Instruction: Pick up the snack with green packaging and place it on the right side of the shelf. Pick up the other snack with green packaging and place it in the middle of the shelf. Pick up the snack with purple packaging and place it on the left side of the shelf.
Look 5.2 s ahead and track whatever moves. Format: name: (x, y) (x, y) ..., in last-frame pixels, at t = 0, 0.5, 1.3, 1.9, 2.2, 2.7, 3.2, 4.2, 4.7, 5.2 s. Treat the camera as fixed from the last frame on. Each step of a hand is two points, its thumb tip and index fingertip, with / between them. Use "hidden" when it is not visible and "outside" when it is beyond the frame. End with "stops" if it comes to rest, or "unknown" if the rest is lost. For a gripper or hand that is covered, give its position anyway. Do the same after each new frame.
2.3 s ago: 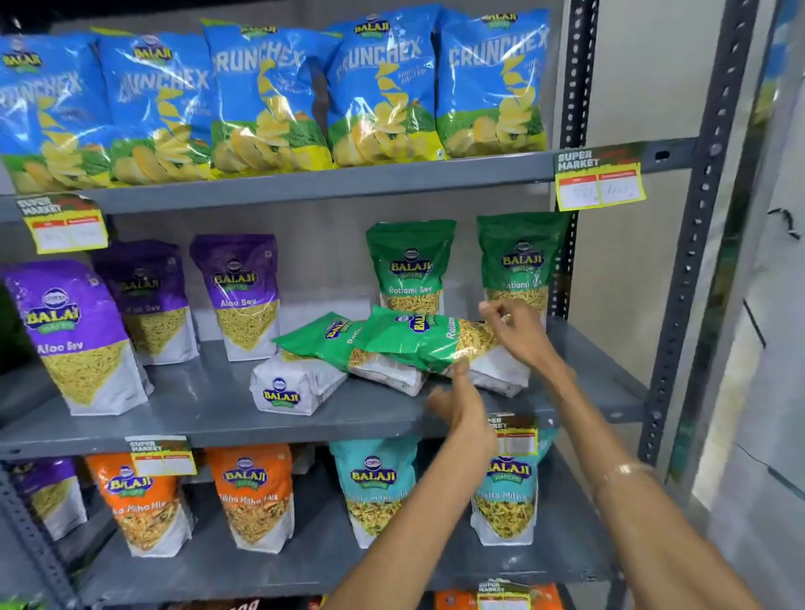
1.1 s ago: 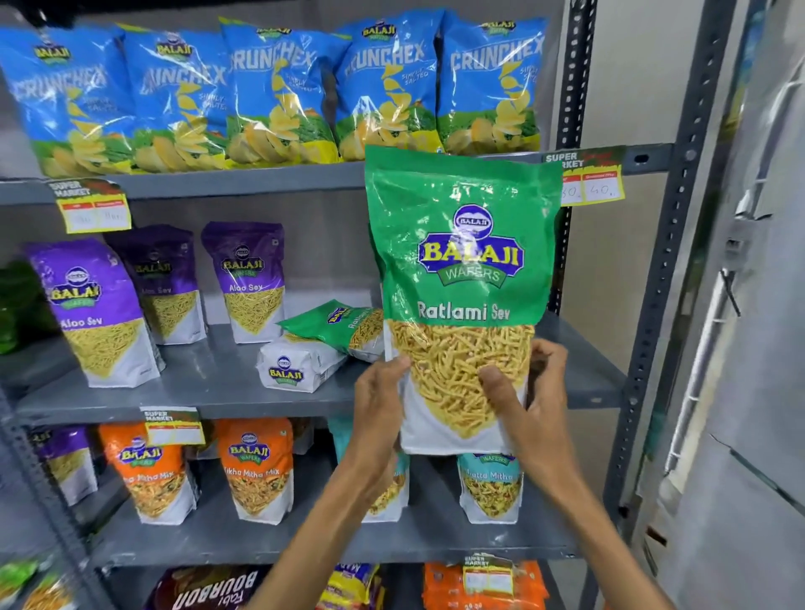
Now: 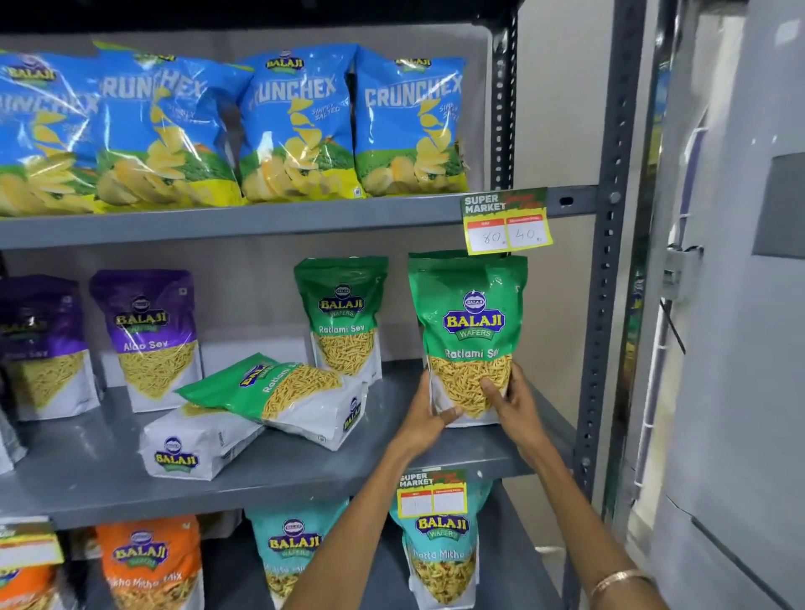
green Ratlami Sev snack pouch: (279, 397) (279, 397) (284, 386) (285, 365) (316, 382) (343, 356) (338, 351) stops
purple Aloo Sev snack pouch: (205, 435) (205, 435) (205, 435) (205, 435) (205, 435) (205, 435) (205, 435) (170, 411) outside outside
left hand: (471, 413)/(444, 368) (313, 413)/(302, 401) (295, 430)/(289, 417) (225, 488)/(238, 426) (279, 495)/(269, 428) (323, 425)/(316, 383) (302, 417)/(276, 367) (130, 451)/(143, 429) outside outside
right hand: (481, 384)/(493, 362) (390, 386)/(384, 387) (313, 393)/(332, 381) (279, 495)/(335, 432) (325, 492)/(363, 435) (350, 418)/(374, 389) (346, 413)/(367, 398) (192, 435)/(217, 413) outside/(43, 452) outside/(42, 445)

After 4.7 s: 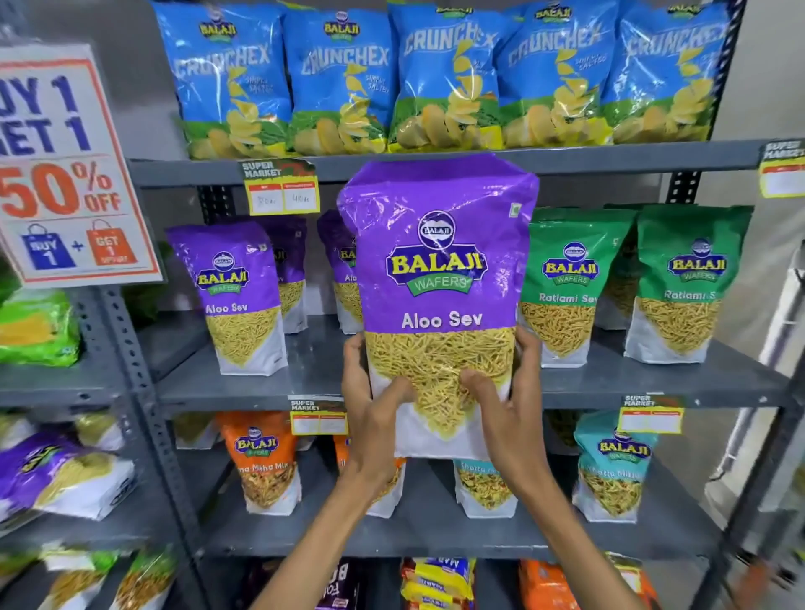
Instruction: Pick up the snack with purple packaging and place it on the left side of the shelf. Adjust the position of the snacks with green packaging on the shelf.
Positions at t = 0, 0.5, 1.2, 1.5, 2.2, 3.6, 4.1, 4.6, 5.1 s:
green Ratlami Sev snack pouch: (687, 285) (687, 285) (687, 285) (687, 285) (687, 285) (687, 285) (687, 285) (687, 285) (663, 286)
purple Aloo Sev snack pouch: (439, 308) (417, 309) (349, 295) (351, 295) (354, 300) stops
left hand: (408, 388)/(391, 340) (389, 385)/(371, 338) (337, 340)/(325, 313) (338, 368)/(333, 331) (330, 381)/(337, 353) (546, 353)/(529, 327) (542, 357)/(521, 331) (614, 349)/(619, 327) (661, 353)/(621, 321)
right hand: (467, 370)/(495, 325) (439, 366)/(469, 324) (362, 329)/(375, 306) (362, 364)/(378, 331) (365, 373)/(382, 335) (576, 359)/(585, 336) (578, 358)/(584, 336) (693, 345)/(705, 334) (685, 351)/(699, 327)

